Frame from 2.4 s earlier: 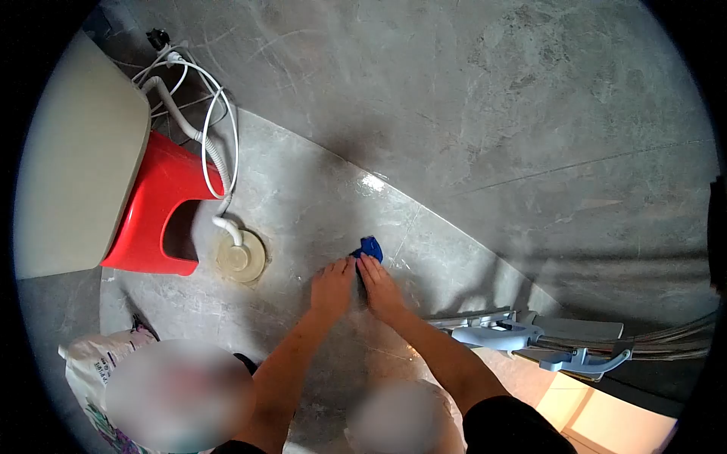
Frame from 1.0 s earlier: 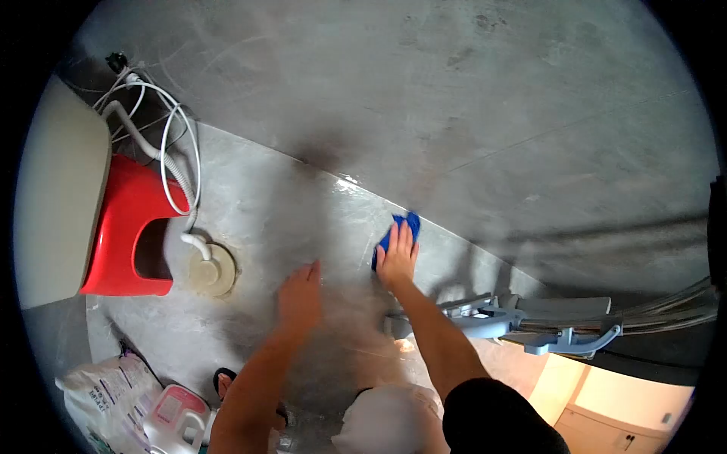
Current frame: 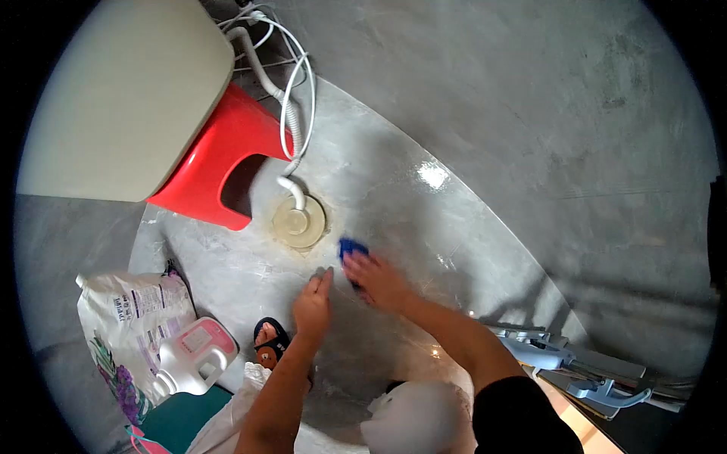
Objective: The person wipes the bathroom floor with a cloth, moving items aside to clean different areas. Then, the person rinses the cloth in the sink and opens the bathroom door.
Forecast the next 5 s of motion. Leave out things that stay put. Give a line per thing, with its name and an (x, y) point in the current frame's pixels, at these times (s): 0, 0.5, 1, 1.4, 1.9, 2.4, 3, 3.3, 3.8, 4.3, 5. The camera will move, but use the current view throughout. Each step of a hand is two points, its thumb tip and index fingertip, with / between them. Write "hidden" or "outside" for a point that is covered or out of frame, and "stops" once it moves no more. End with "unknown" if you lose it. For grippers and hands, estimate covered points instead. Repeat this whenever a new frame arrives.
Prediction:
blue cleaning cloth: (353, 252) (325, 284) (355, 301) (416, 284) (395, 288) (452, 271) (416, 296) (408, 309) stops
left hand: (321, 297)/(329, 271) (308, 313)/(309, 287) (313, 331)/(315, 306) (344, 312)/(355, 288) (364, 309)/(376, 288) (383, 313)/(400, 291) (368, 320)/(384, 301) (380, 388)/(398, 364) unknown
right hand: (361, 294)/(345, 268) (341, 320)/(318, 302) (366, 330)/(349, 311) (397, 317)/(401, 289) (388, 322)/(385, 295) (428, 283)/(456, 263) (380, 312)/(412, 291) (414, 361)/(433, 336) outside unknown

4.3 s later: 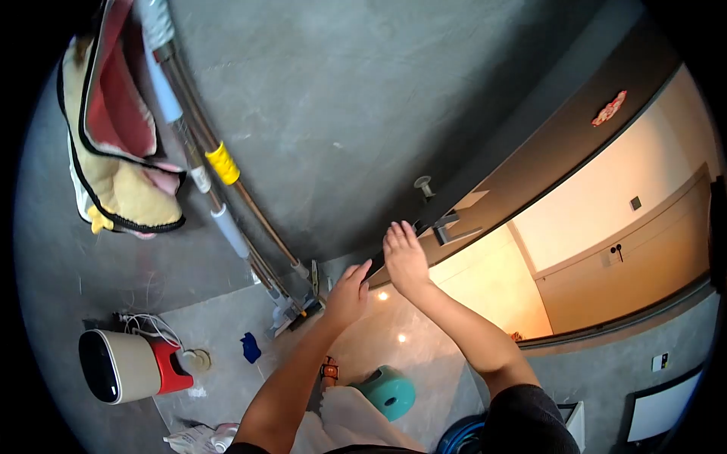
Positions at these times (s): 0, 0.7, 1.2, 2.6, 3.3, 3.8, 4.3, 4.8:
blue cleaning cloth: (250, 347) (250, 347) (250, 347) (250, 347) (250, 347) (250, 347) (250, 351) (263, 384)
dark-framed frosted glass door: (528, 170) (591, 221) (597, 278) (537, 277) stops
left hand: (364, 286)/(369, 262) (403, 329)/(414, 308) (445, 377)/(457, 361) (464, 378)/(474, 364) (327, 391)/(325, 378) (269, 396)/(266, 392) (256, 381)/(254, 380) (256, 381)/(259, 375)
right hand: (388, 254)/(390, 235) (439, 314)/(444, 310) (488, 362)/(490, 354) (495, 373)/(497, 373) (340, 382)/(340, 371) (285, 376)/(278, 366) (254, 351)/(248, 345) (263, 383)/(261, 378)

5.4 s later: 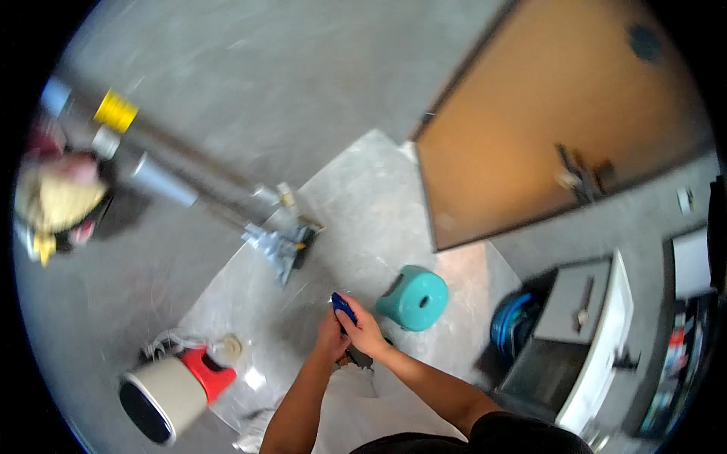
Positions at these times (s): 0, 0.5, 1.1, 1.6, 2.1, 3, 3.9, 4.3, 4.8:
blue cleaning cloth: (343, 308) (563, 329) (613, 357) (609, 351) (610, 354) (604, 351) (606, 352) (608, 353) (613, 349)
left hand: (332, 302)/(348, 305) (569, 315)/(566, 325) (618, 351)/(613, 353) (615, 347)/(609, 347) (616, 350)/(610, 353) (605, 340)/(605, 340) (613, 342)/(609, 342) (614, 343)/(612, 344) (621, 351)/(621, 355)
right hand: (340, 312)/(340, 296) (572, 329)/(570, 319) (623, 370)/(621, 367) (635, 359)/(636, 357) (613, 363)/(606, 363) (602, 366)/(604, 367) (605, 364)/(604, 365) (608, 364)/(609, 363) (607, 355)/(610, 352)

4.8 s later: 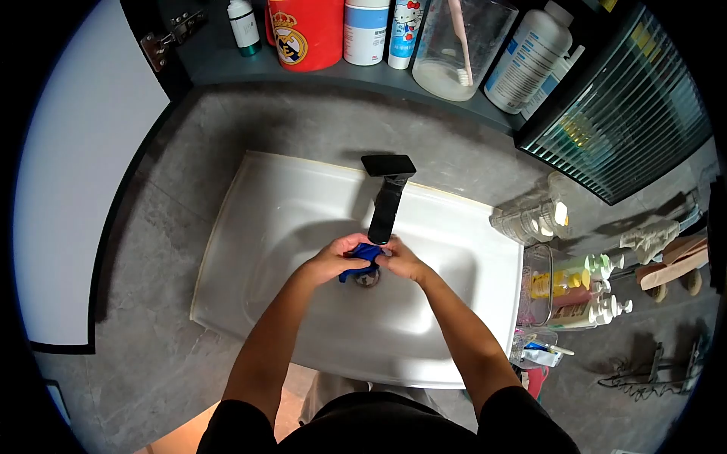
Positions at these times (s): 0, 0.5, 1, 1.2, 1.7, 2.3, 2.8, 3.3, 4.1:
blue cleaning cloth: (362, 259) (367, 255) (362, 271) (363, 273) (378, 274) (390, 272) stops
left hand: (369, 263)/(377, 249) (330, 238)/(331, 243) (329, 270)/(325, 252) (319, 276)/(319, 268) (314, 269)/(307, 272) (299, 268)/(299, 269) (322, 266)/(353, 271) (329, 269)/(371, 277) (336, 254)/(369, 256)
right hand: (374, 256)/(364, 245) (406, 235)/(402, 240) (389, 282)/(392, 260) (398, 268)/(400, 262) (412, 273)/(415, 254) (321, 303)/(322, 301) (340, 275)/(335, 277) (350, 282)/(361, 268) (363, 283)/(360, 272)

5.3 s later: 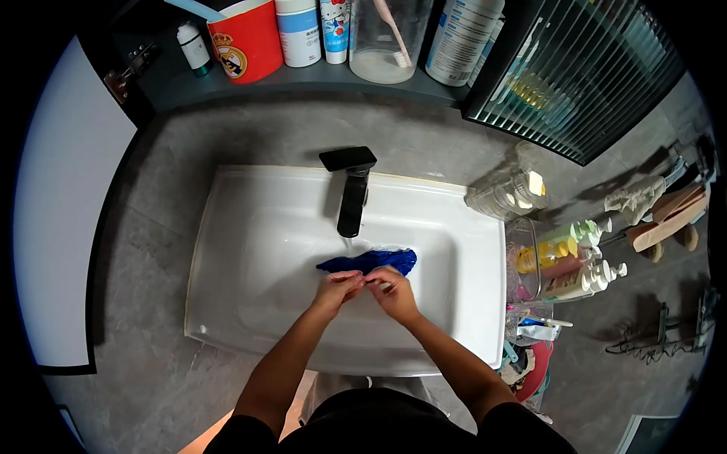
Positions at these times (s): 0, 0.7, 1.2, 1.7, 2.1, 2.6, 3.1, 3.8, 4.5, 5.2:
small dark clump of hair: (368, 283) (383, 273) (389, 277) (390, 282) (390, 271) hidden hidden hidden hidden (488, 282)
left hand: (357, 275)/(359, 272) (367, 279)/(374, 283) (383, 277)/(383, 296) (386, 279)/(381, 293) (381, 284)/(381, 284) (400, 282)/(400, 277) (350, 257)/(353, 251) (338, 253)/(340, 248) (399, 283)/(402, 269) (394, 285)/(395, 261)
right hand: (368, 287)/(365, 275) (375, 273)/(375, 271) (383, 278)/(382, 275) (387, 281)/(382, 280) (396, 271)/(394, 270) (476, 265)/(473, 265) (369, 245)/(363, 244) (358, 244)/(352, 241) (462, 271)/(460, 270) (446, 305)/(446, 288)

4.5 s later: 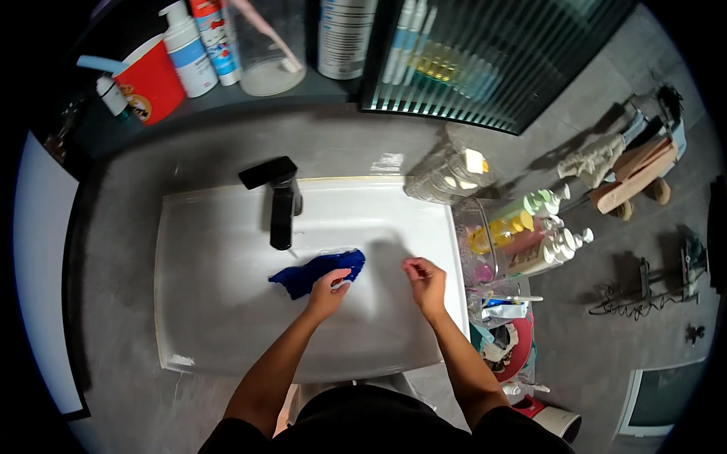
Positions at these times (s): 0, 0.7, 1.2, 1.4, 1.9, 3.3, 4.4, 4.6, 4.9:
blue cleaning cloth: (316, 271) (316, 271) (311, 272) (293, 281) (304, 296) (260, 294) (299, 306) (298, 298) (314, 290)
left hand: (348, 285)/(348, 271) (345, 287)/(341, 263) (304, 286)/(284, 271) (277, 272)/(294, 275) (285, 282)/(294, 285) (249, 288)/(265, 289) (289, 288)/(305, 292) (290, 285)/(300, 293) (300, 304)/(296, 299)
right hand: (407, 265)/(405, 264) (395, 302)/(392, 284) (323, 276)/(324, 264) (280, 307)/(283, 302) (310, 277)/(314, 274) (267, 298)/(259, 291) (281, 332)/(282, 323) (289, 321)/(294, 316) (326, 272)/(332, 265)

